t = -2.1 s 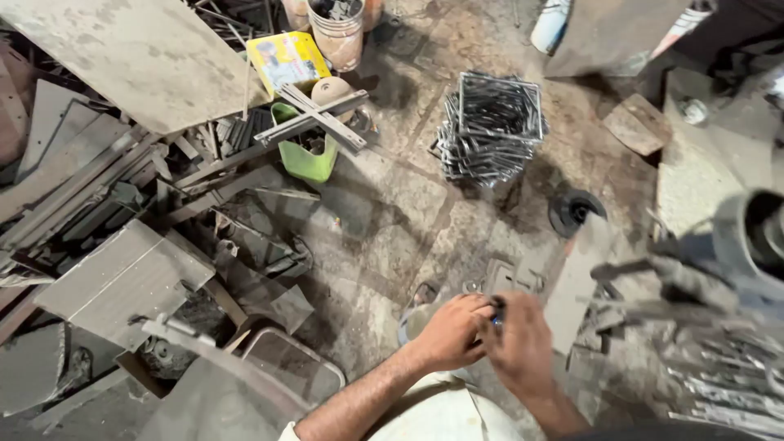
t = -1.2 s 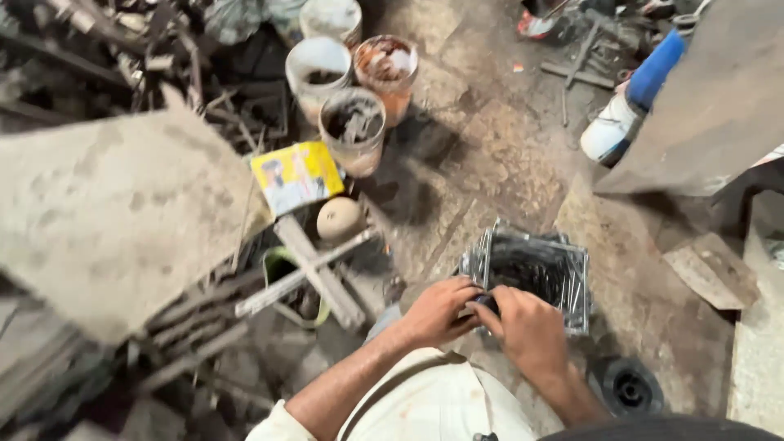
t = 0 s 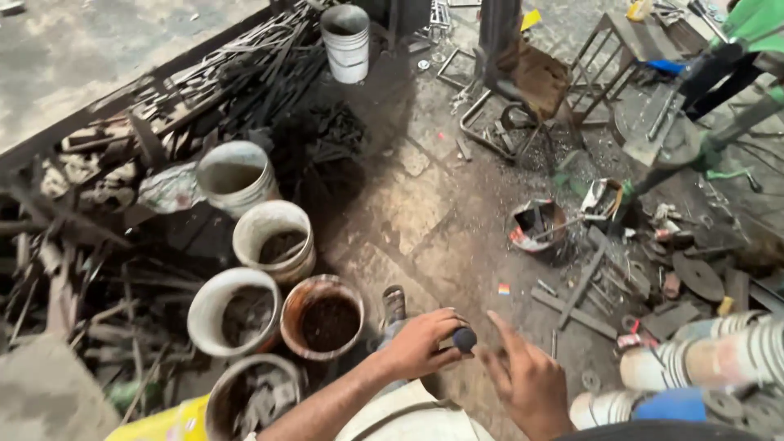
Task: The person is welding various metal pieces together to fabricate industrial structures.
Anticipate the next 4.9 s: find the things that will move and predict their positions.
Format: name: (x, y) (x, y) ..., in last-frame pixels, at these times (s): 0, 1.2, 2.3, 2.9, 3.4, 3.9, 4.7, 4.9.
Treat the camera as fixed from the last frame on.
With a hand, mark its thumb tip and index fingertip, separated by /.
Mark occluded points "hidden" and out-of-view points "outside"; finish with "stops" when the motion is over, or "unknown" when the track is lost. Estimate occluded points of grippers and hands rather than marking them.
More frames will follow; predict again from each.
translucent plastic bottle with dark cap: (458, 355) outside outside outside outside outside outside outside
left hand: (464, 358)/(466, 333) outside outside outside outside outside outside outside
right hand: (486, 350)/(495, 316) outside outside outside outside outside outside outside

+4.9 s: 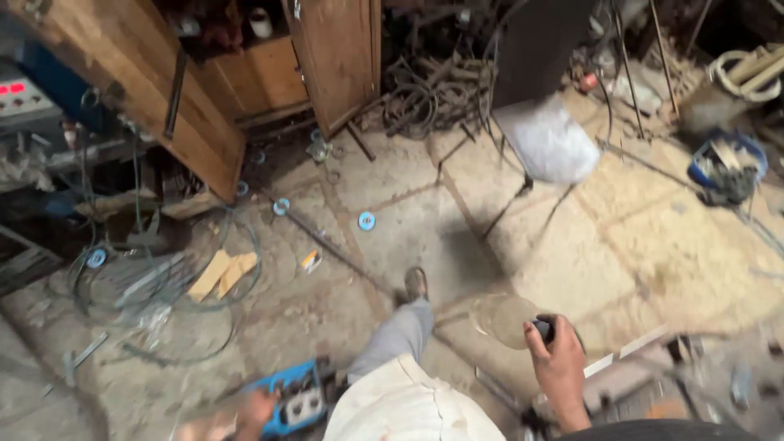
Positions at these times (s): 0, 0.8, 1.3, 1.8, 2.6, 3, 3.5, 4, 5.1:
translucent plastic bottle with dark cap: (508, 321) outside outside hidden hidden hidden hidden hidden hidden
left hand: (289, 386)/(277, 391) (309, 112)/(303, 116) unknown
right hand: (526, 326)/(542, 323) outside outside outside (549, 124)/(566, 137) (733, 66)/(768, 43) outside (766, 326)/(750, 343) outside

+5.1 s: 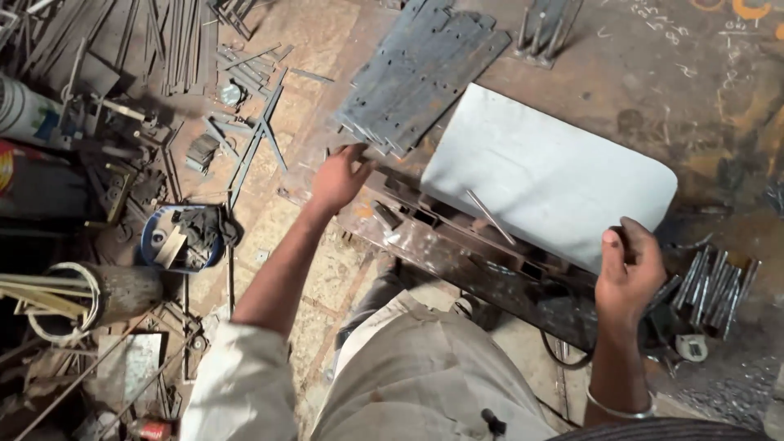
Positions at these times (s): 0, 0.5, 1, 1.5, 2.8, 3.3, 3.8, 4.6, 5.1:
flat steel strip with holes: (451, 88) (451, 88) (451, 88) (440, 83) (535, 192) (514, 194) (494, 209) (497, 214) (499, 214)
left hand: (373, 164)/(366, 147) (420, 142)/(417, 135) (418, 141)/(418, 138) (395, 147)/(386, 128) (409, 166)/(407, 171) (432, 161)/(414, 163) (412, 190)/(409, 192) (414, 196)/(410, 188) (414, 198)/(421, 194)
right hand: (610, 233)/(623, 223) (480, 264)/(510, 246) (474, 273)/(507, 257) (518, 270)/(549, 252) (673, 222)/(669, 221) (602, 234)/(601, 234) (564, 260)/(566, 259) (563, 265)/(569, 262) (563, 274)/(574, 279)

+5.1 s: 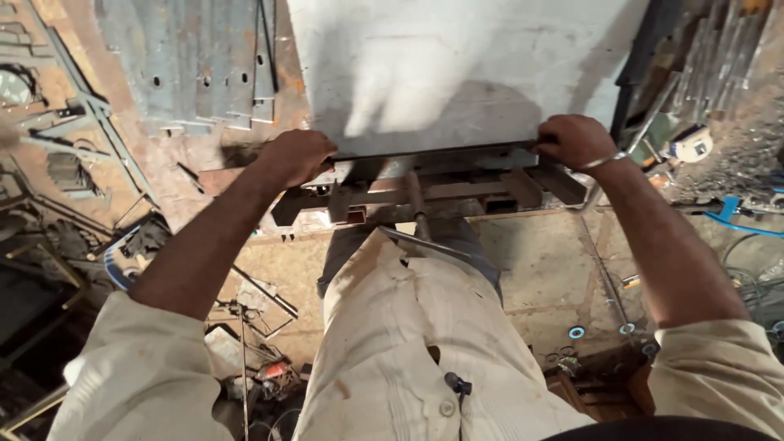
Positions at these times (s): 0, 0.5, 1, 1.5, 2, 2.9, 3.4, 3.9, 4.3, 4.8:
flat steel strip with holes: (435, 154) (453, 158) (478, 153) (438, 150) (450, 162) (467, 157) (469, 161) (476, 138) (465, 102) (455, 99)
clamp screw with T-handle: (423, 243) (423, 243) (423, 243) (423, 243) (423, 243) (423, 243) (423, 243) (427, 219) (430, 199) (416, 177)
left hand: (328, 169)/(332, 153) (364, 169)/(370, 164) (380, 167)/(384, 154) (385, 161)/(386, 154) (391, 158)/(395, 150) (405, 160)/(409, 157) (405, 166)/(409, 160) (422, 136)/(422, 133) (416, 103)/(418, 96) (417, 102)/(420, 98)
right hand: (534, 151)/(547, 147) (544, 155)/(537, 143) (572, 165)/(577, 141) (466, 231)/(473, 227) (421, 212)/(461, 195) (403, 185)/(442, 177) (398, 182)/(441, 174) (433, 231)/(478, 229) (403, 201)/(446, 156) (443, 193)/(419, 139)

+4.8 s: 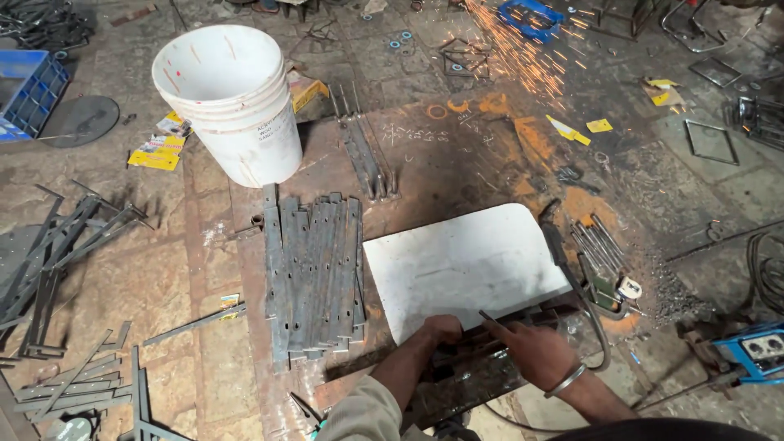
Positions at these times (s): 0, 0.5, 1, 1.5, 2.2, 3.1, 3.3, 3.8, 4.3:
clamp screw with T-handle: (497, 326) (518, 329) (519, 330) (493, 327) (512, 317) stops
short shiny steel rod: hidden hidden hidden hidden hidden hidden hidden (590, 263) (555, 276)
left hand: (456, 337)/(456, 336) (454, 338)/(454, 335) (454, 339)/(453, 339) (476, 322)/(477, 317) (329, 355)/(325, 352) (516, 344)/(493, 325) (512, 349)/(497, 335) (619, 297)/(596, 287) (571, 270)/(552, 270)
right hand: (515, 345)/(486, 315) (514, 344)/(485, 322) (496, 339)/(502, 325) (494, 325)/(514, 326) (582, 398)/(595, 393) (572, 271)/(578, 269) (563, 260)/(565, 258) (602, 293)/(589, 282) (596, 313)/(587, 299)

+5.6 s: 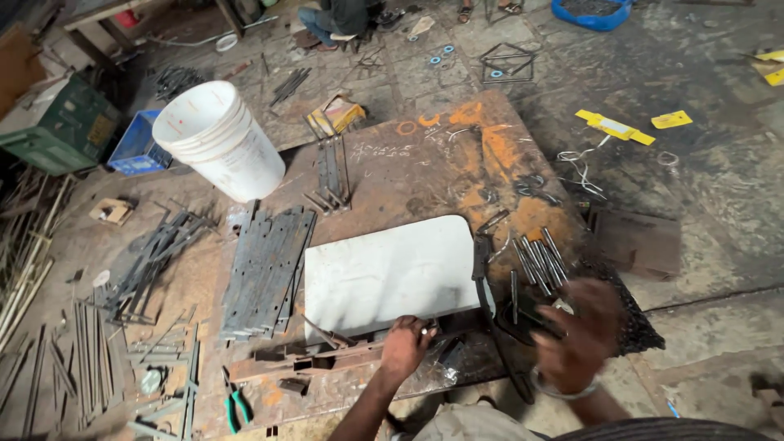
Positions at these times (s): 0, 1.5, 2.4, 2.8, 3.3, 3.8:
short shiny steel rod: (425, 332) (432, 324) (439, 337) (438, 336) stops
short square steel tube: (448, 352) (448, 352) (448, 352) (451, 357) (467, 356) (437, 336)
left hand: (434, 331)/(424, 323) (438, 324)/(430, 318) (432, 347)/(423, 349) (439, 346)/(428, 345) stops
right hand: (551, 325)/(544, 304) (467, 393)/(469, 374) (485, 415)/(487, 403) (460, 378)/(454, 363) (477, 375)/(474, 352) (461, 344)/(452, 327)

